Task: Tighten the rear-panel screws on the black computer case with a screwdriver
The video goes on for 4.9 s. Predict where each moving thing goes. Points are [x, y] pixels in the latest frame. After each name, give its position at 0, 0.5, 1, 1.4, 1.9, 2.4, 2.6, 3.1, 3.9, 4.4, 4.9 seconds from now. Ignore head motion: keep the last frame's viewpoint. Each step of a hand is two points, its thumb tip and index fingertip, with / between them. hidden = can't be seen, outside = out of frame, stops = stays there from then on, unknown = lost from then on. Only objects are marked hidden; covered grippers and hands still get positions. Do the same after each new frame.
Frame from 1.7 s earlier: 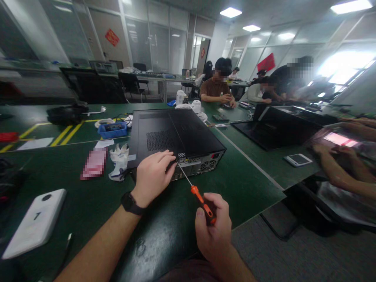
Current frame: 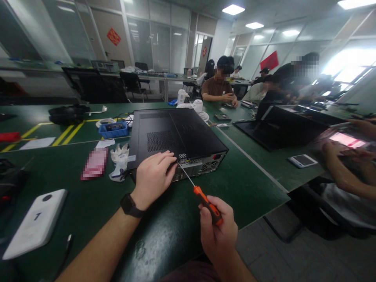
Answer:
right hand: [206, 209]/[209, 199] [206, 210]/[205, 200] [205, 211]/[205, 197] [203, 212]/[202, 200] [204, 214]/[204, 198] [203, 213]/[201, 198] [203, 212]/[202, 200] [202, 212]/[201, 200] [203, 211]/[205, 197] [203, 209]/[203, 199] [202, 211]/[203, 200]

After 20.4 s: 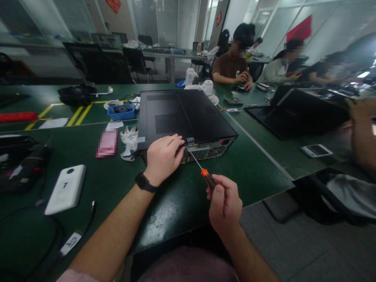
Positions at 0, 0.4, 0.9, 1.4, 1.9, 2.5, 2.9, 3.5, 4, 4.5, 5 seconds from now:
orange and black screwdriver: [204, 173] [204, 173] [207, 165] [203, 171] stops
right hand: [216, 187]/[214, 176] [213, 186]/[214, 176] [219, 177]/[223, 162] [213, 185]/[213, 177] [211, 185]/[211, 177] [214, 185]/[211, 175] [210, 188]/[212, 177] [211, 190]/[211, 177] [211, 188]/[213, 177] stops

